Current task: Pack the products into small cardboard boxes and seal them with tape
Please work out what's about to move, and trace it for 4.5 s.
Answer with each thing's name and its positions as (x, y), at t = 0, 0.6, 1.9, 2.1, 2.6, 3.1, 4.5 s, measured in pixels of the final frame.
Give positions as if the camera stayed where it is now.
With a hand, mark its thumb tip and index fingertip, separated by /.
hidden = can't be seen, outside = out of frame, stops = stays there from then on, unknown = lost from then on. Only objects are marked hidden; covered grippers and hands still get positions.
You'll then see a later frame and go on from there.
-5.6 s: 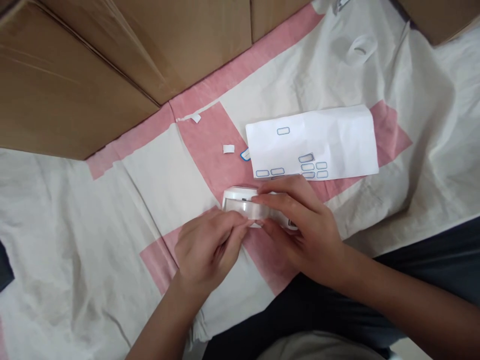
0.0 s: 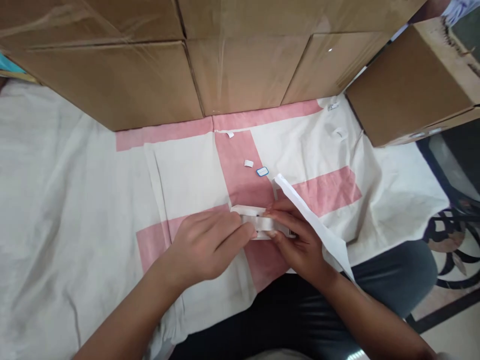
left hand: (244, 228)/(245, 235) (241, 229)/(242, 222) (240, 219)/(238, 227) (237, 218)/(233, 226) (252, 221)/(241, 227) (249, 216)/(239, 229) (212, 210)/(201, 223)
right hand: (269, 232)/(264, 214) (271, 228)/(267, 215) (273, 226)/(270, 212) (274, 223)/(272, 211) (272, 228)/(270, 214) (263, 224)/(261, 218) (255, 227)/(255, 209)

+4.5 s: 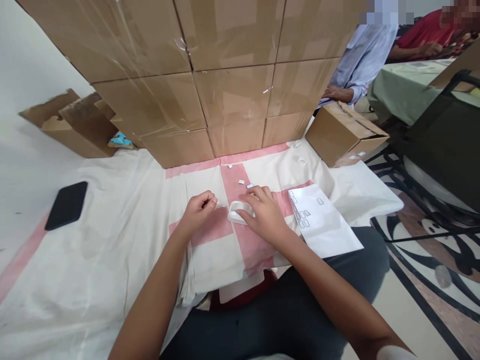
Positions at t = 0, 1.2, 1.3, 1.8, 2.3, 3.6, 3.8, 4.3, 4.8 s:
white tape dispenser: (241, 212) (243, 215) (244, 214) (245, 214) (248, 215) (250, 215) (250, 215) (249, 215) (258, 218)
left hand: (215, 200)/(209, 208) (199, 195)/(193, 206) (201, 196)/(195, 207) (178, 190)/(172, 200) (236, 175)/(223, 189) (229, 213)/(229, 219) stops
right hand: (240, 211)/(240, 201) (249, 212)/(247, 210) (251, 214)/(251, 211) (252, 216)/(253, 212) (267, 225)/(264, 207) (290, 223)/(280, 216) (297, 209)/(290, 201) (275, 218)/(262, 216) (278, 228)/(267, 222)

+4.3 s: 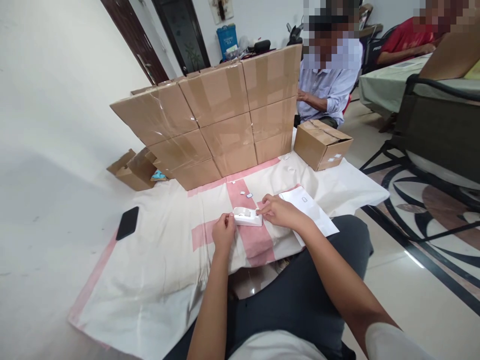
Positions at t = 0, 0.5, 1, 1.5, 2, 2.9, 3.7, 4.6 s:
white tape dispenser: (247, 216) (252, 216) (250, 216) (250, 216) (251, 215) (250, 216) (264, 192) (285, 168)
white label sheet: (309, 211) (309, 211) (309, 211) (309, 211) (309, 211) (309, 211) (250, 188) (252, 181)
left hand: (231, 215)/(233, 221) (233, 217)/(235, 221) (232, 219)/(235, 221) (233, 221)/(235, 222) (233, 221)/(236, 222) (235, 222)/(236, 225) (236, 223)/(238, 227) (239, 226)/(237, 218)
right hand: (266, 215)/(256, 215) (266, 220)/(257, 216) (266, 229)/(257, 222) (261, 229)/(255, 219) (285, 211)/(275, 222) (258, 216)/(259, 217) (254, 202)/(262, 186) (233, 205)/(229, 211)

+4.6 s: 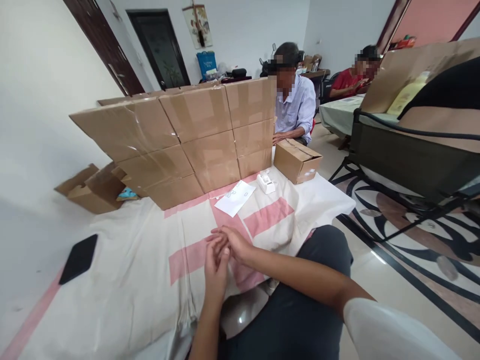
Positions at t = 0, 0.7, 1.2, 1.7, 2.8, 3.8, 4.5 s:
small cardboard box: (90, 190) (90, 190) (90, 190) (90, 190) (91, 187) (95, 173) (14, 216)
blue snack packet: (128, 193) (128, 193) (128, 193) (128, 193) (126, 186) hidden (67, 217)
left hand: (226, 248)/(223, 239) (230, 234)/(232, 231) (245, 222)/(245, 208) (237, 235)/(237, 220) (112, 197)/(83, 199) (108, 184)/(104, 181) (35, 223)/outside
right hand: (218, 224)/(213, 231) (229, 219)/(214, 234) unknown

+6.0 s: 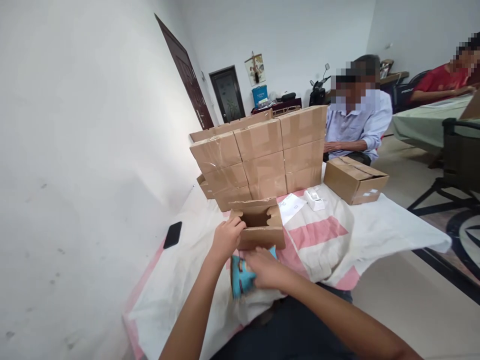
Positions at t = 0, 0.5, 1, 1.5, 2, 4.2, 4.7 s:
small cardboard box: (257, 226) (267, 250) (268, 242) (272, 243) (268, 241) (264, 239) (265, 238)
blue snack packet: hidden (252, 224) (258, 246) hidden hidden hidden hidden
left hand: (239, 230)/(244, 232) (250, 253)/(255, 252) (256, 260)/(259, 256) (255, 244)/(254, 221) (266, 252)/(263, 230) (263, 248)/(262, 231) (263, 248)/(262, 231)

